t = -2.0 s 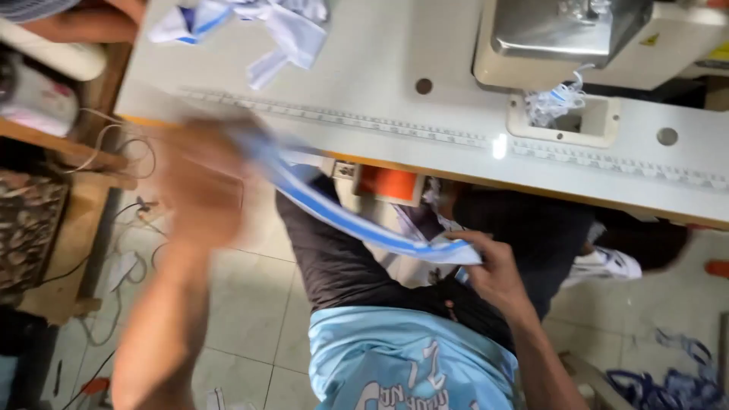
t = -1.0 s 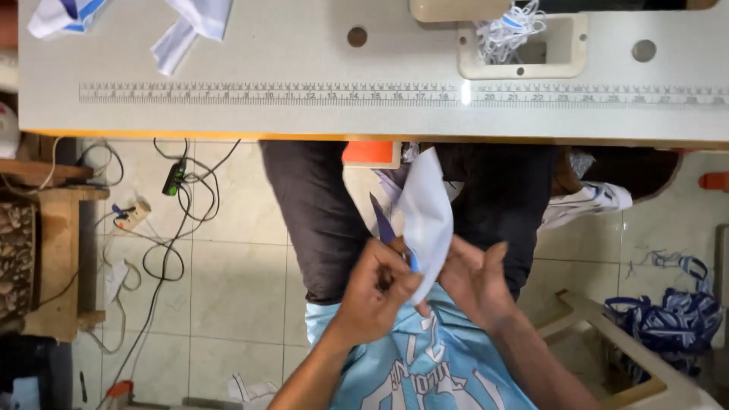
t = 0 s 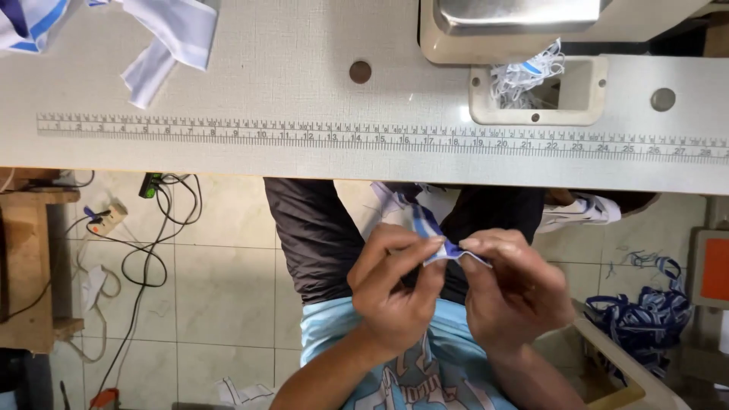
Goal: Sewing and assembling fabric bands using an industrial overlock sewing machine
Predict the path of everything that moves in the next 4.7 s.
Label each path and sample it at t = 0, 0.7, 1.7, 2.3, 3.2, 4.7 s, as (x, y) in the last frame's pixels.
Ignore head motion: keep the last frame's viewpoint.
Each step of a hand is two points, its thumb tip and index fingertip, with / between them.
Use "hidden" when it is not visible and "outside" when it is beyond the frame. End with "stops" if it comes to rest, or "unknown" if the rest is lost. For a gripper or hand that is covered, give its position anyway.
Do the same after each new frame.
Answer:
blue, white and purple striped fabric band: (439, 241) (445, 215) (523, 160) (520, 89) (532, 85) (492, 180)
left hand: (444, 254)/(439, 238) (455, 228)/(453, 223) (587, 54)/(568, 62) outside (505, 5)/outside (486, 322)/(443, 304)
right hand: (469, 257)/(514, 244) (469, 252)/(520, 231) (503, 210)/(597, 140) (497, 145)/(561, 88) (589, 90)/(655, 44) (502, 290)/(524, 282)

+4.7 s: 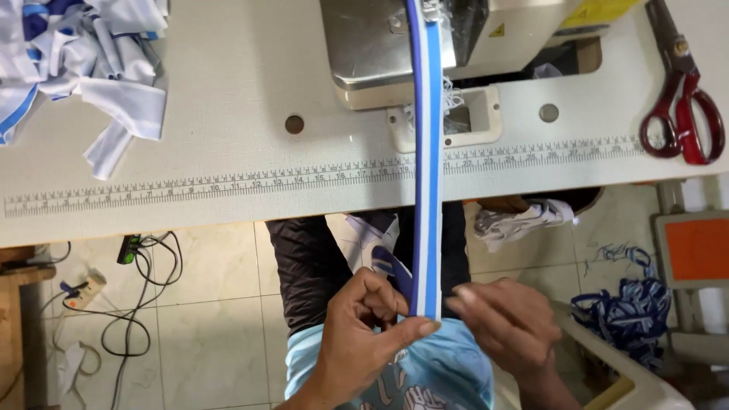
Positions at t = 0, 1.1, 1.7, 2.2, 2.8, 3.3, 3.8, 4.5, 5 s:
blue, white and purple striped fabric band: (427, 194) (427, 115) (422, 107) (429, 132) (406, 224) (422, 192) (435, 170) (433, 122) (429, 82)
left hand: (433, 320)/(394, 311) (382, 96)/(438, 71) (325, 253)/(333, 235) (347, 290)/(356, 278) (390, 307)/(385, 287) (415, 345)/(378, 338) (387, 232)/(386, 242) (334, 89)/(440, 67) (330, 99)/(430, 59)
right hand: (449, 291)/(461, 278) (435, 183)/(425, 179) (453, 176)/(463, 149) (400, 219)/(393, 207) (378, 398)/(381, 404) (428, 329)/(415, 294) (452, 318)/(470, 350) (432, 261)/(431, 253) (442, 138)/(436, 137)

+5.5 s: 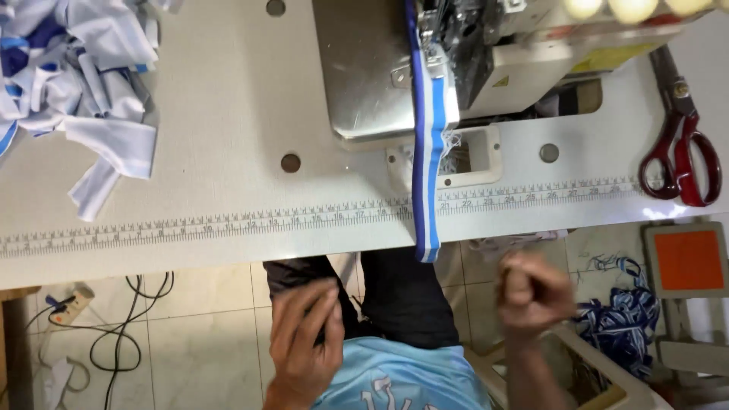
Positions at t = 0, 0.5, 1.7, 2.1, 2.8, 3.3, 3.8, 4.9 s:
blue, white and purple striped fabric band: (428, 148) (426, 178) (443, 162) (438, 109) (437, 115) (438, 106) (435, 109) (441, 51)
left hand: (342, 298)/(342, 284) (412, 296)/(393, 277) (371, 136)/(444, 104) (387, 155)/(441, 122) (442, 227)/(405, 212) (447, 221)/(415, 200) (450, 214)/(412, 185) (401, 121)/(435, 92)
right hand: (506, 263)/(505, 277) (413, 323)/(419, 320) (460, 289)/(441, 290) (449, 175)/(439, 180) (454, 156)/(461, 148) (458, 221)/(462, 238) (473, 219)/(481, 232) (459, 117)/(452, 116)

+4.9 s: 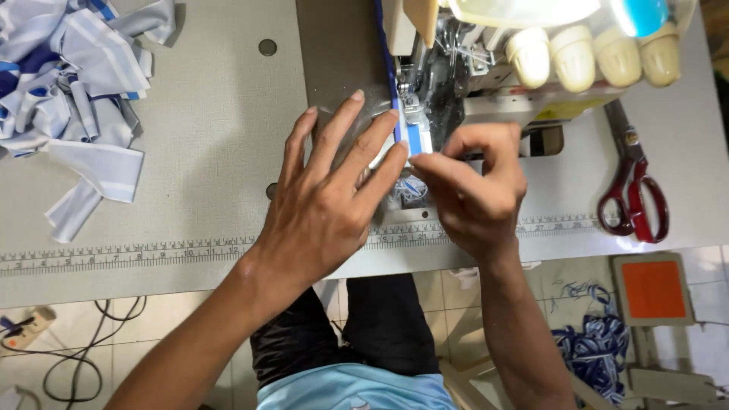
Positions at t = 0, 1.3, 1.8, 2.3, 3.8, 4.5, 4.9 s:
blue, white and purple striped fabric band: (404, 108) (373, 36) stops
blue, white and purple striped fabric band: hidden hidden outside outside (366, 387) (348, 332) (361, 312)
right hand: (422, 164)/(416, 163) (350, 319)/(341, 307) (235, 395)/(218, 328) (372, 340)/(403, 234) (385, 368)/(377, 367) (348, 356)/(428, 289) (376, 343)/(437, 265)

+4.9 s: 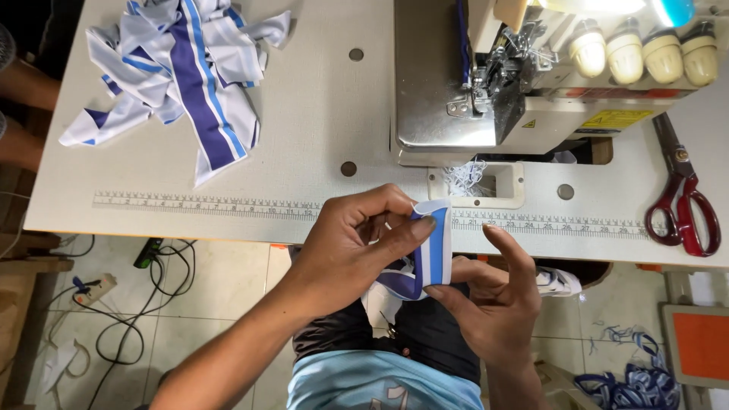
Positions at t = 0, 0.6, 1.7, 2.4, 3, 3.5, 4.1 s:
blue, white and purple striped fabric band: (429, 253) (443, 227) (458, 192) (476, 184) (470, 187) (446, 215) (441, 292)
left hand: (427, 221)/(407, 239) (452, 190)/(457, 193) (466, 126)/(462, 118) (464, 111)/(434, 54) (383, 217)/(396, 215) (377, 312)/(391, 305) (425, 384)/(405, 369)
right hand: (432, 294)/(495, 229) (430, 286)/(480, 222) (447, 245)/(487, 220) (463, 230)/(507, 209) (469, 197)/(514, 181) (401, 281)/(412, 278) outside

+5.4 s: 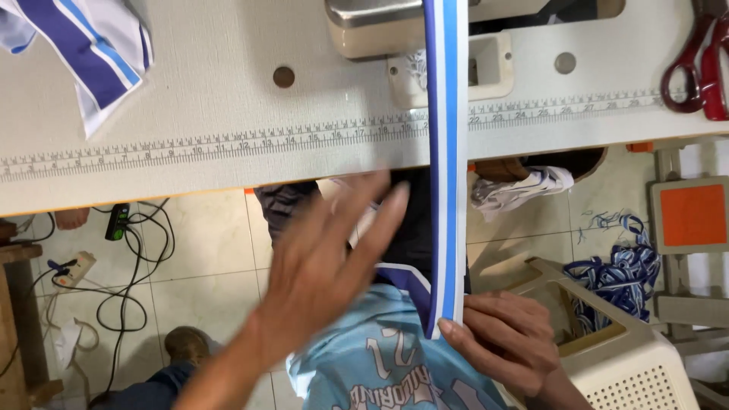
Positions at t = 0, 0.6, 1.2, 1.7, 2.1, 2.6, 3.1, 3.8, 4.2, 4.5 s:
blue, white and purple striped fabric band: (449, 194) (437, 126) (439, 57) (439, 50) (428, 98) (426, 149) (428, 158) (446, 99) (434, 11) outside
left hand: (388, 228)/(407, 205) (336, 34)/(445, 29) (400, 47)/(448, 7) (366, 134)/(391, 101) (318, 243)/(315, 225) (347, 252)/(351, 229) (422, 309)/(386, 294) (306, 37)/(446, 15) (353, 43)/(441, 5) (375, 65)/(439, 14)
right hand: (448, 332)/(444, 326) (436, 303)/(429, 288) (445, 130)/(435, 126) (464, 46)/(443, 32) (446, 194)/(461, 158) (401, 279)/(394, 279) (434, 292)/(434, 265) (452, 286)/(442, 286) (440, 188)/(430, 171) (449, 101)/(432, 98)

